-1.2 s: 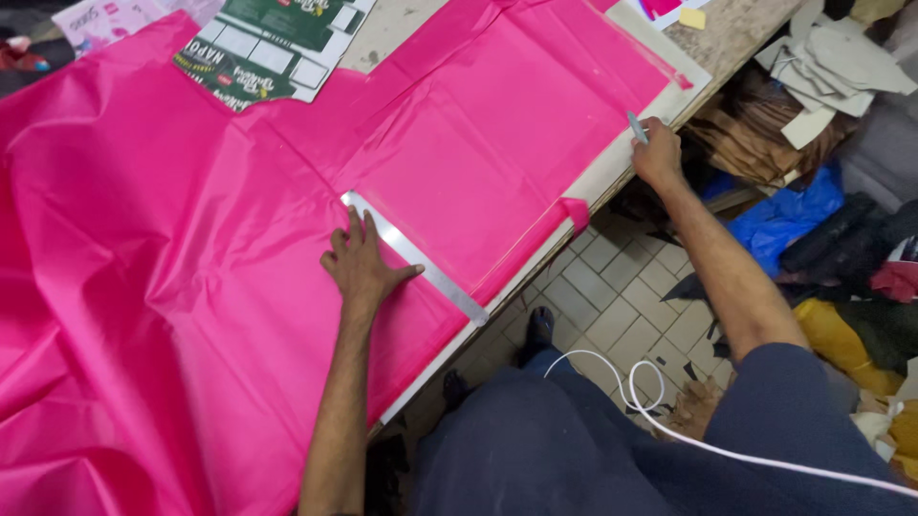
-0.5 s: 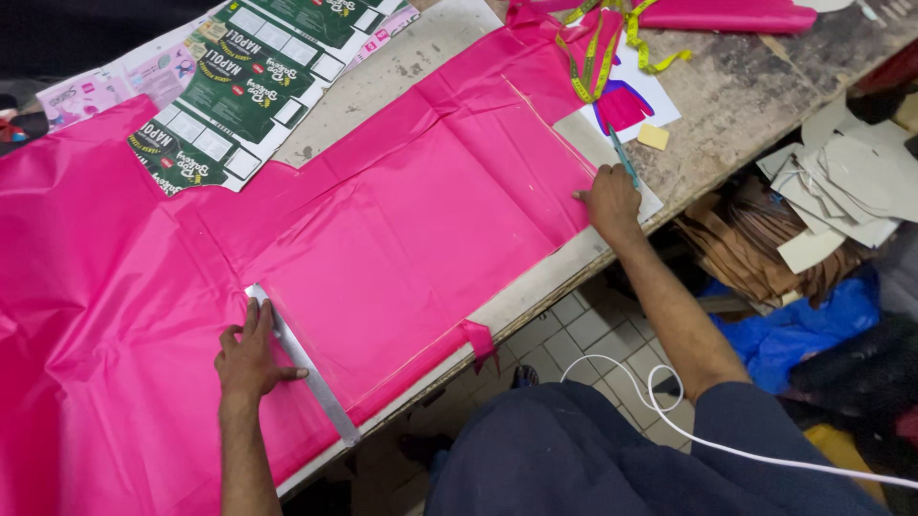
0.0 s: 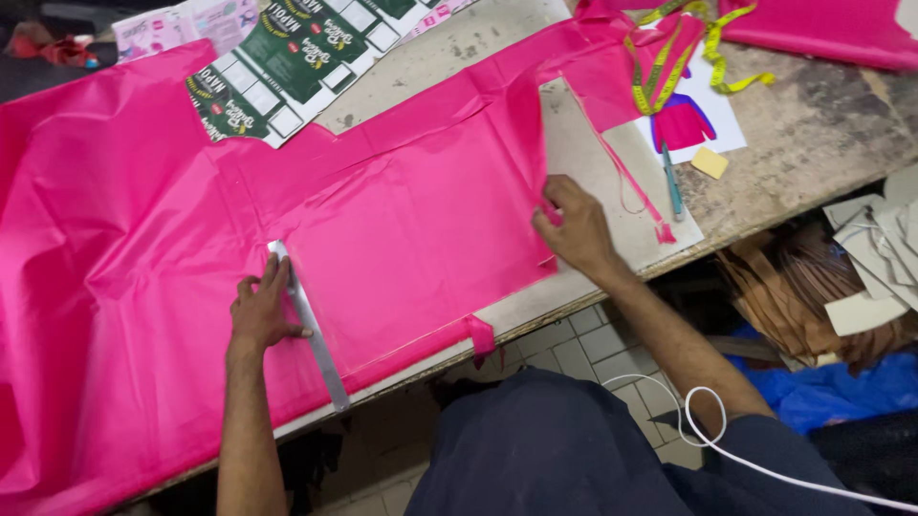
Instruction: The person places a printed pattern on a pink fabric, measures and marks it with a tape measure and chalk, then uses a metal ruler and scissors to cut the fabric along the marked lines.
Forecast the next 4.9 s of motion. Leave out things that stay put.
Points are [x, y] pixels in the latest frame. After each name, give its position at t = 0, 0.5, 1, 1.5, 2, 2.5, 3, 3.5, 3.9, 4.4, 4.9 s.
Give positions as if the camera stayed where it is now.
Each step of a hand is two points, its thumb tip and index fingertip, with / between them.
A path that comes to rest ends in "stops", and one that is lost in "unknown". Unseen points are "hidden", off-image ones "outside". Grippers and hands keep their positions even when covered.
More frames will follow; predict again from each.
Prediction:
pink fabric panel: [427, 236] [384, 253] [350, 273] [351, 270] [376, 261] [354, 251] [388, 260] [386, 278] [377, 277] [376, 263] [376, 263]
left hand: [310, 341]/[286, 253] [314, 342]/[286, 257] [319, 343]/[288, 262] [316, 351]/[290, 265] [319, 335]/[292, 257] [312, 277]/[289, 240] [308, 261]/[280, 229] [295, 232]/[275, 230] [294, 229]/[276, 229] [306, 248]/[275, 228] [313, 255]/[278, 225]
right hand: [539, 213]/[546, 202] [390, 287]/[385, 265] [395, 259]/[400, 237] [388, 272]/[389, 268] [408, 250]/[408, 235] [341, 252]/[331, 177] [387, 215]/[389, 184] [403, 229]/[409, 190] [399, 230]/[406, 190] [435, 242]/[435, 201] [670, 172]/[681, 166]

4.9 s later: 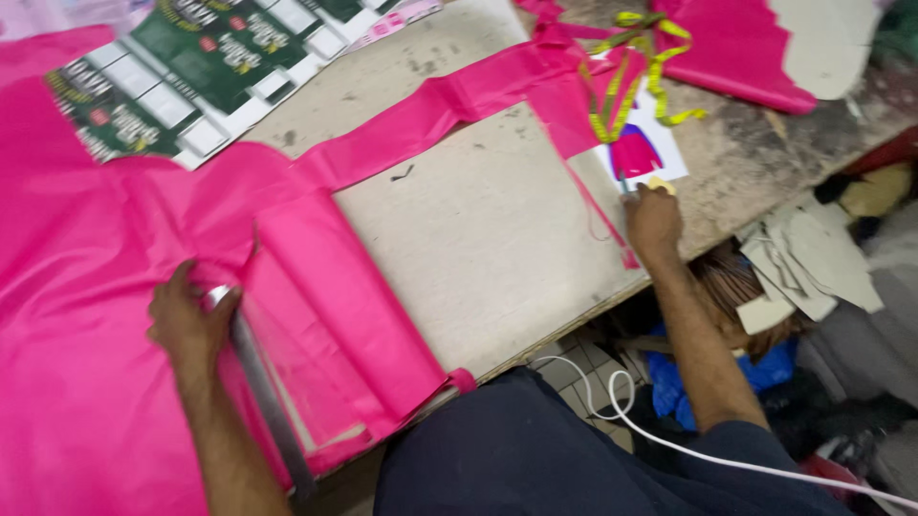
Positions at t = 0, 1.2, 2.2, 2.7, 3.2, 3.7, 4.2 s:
teal utility knife: [628, 193] [332, 269] [285, 262] [311, 245] [343, 199] [496, 244] [496, 253]
pink fabric panel: [339, 315] [339, 315] [339, 315] [339, 315] [339, 315] [437, 277] [418, 288]
left hand: [241, 295]/[191, 262] [268, 296]/[240, 266] [267, 306]/[238, 275] [270, 309]/[243, 276] [269, 302]/[240, 269] [227, 312]/[243, 271] [240, 302]/[198, 261]
right hand: [622, 198]/[630, 191] [345, 279]/[327, 260] [296, 276]/[273, 272] [320, 264]/[295, 262] [351, 226]/[344, 191] [480, 263]/[493, 251] [475, 266]/[474, 251]

